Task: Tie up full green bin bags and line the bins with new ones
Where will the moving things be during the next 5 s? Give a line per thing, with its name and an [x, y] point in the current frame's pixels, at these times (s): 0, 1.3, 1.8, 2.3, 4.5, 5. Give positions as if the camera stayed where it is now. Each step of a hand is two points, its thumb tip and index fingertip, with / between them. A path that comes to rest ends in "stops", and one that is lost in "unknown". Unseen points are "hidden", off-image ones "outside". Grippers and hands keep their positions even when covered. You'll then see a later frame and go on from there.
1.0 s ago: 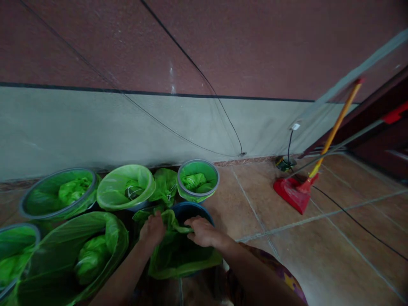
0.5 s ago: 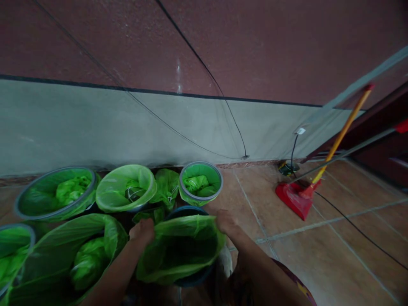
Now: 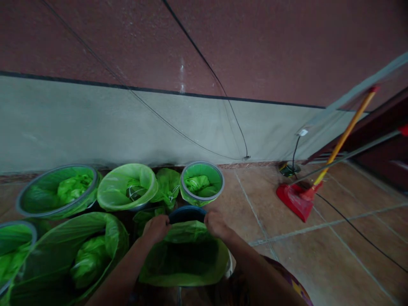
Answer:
green bin bag: [184, 253] [191, 252] [194, 254] [194, 255] [189, 245] [190, 250]
left hand: [170, 226]/[170, 226] [175, 220]/[176, 215] [183, 218]/[184, 221] [173, 209]/[174, 212] [152, 219]/[155, 220] [162, 220]/[160, 222]
right hand: [208, 223]/[205, 224] [215, 222]/[215, 216] [203, 214]/[201, 215] [211, 220]/[211, 216] [233, 225]/[233, 228] unknown

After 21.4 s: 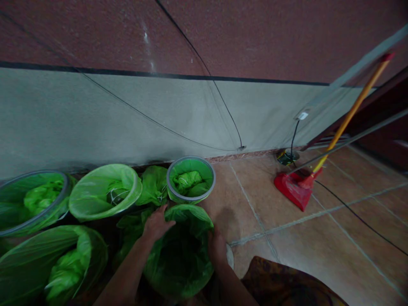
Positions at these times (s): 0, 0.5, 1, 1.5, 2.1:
grey plastic bin rim ring: [191, 178] [191, 178] [191, 178] [188, 179] [185, 252]
left hand: [172, 221]/[166, 207] [174, 209]/[173, 211] [170, 220]/[165, 207] [145, 213]/[144, 208] [155, 236]/[156, 243]
right hand: [210, 232]/[210, 227] [198, 211]/[196, 211] [207, 190]/[213, 193] [211, 191]/[211, 191] [221, 249]/[219, 241]

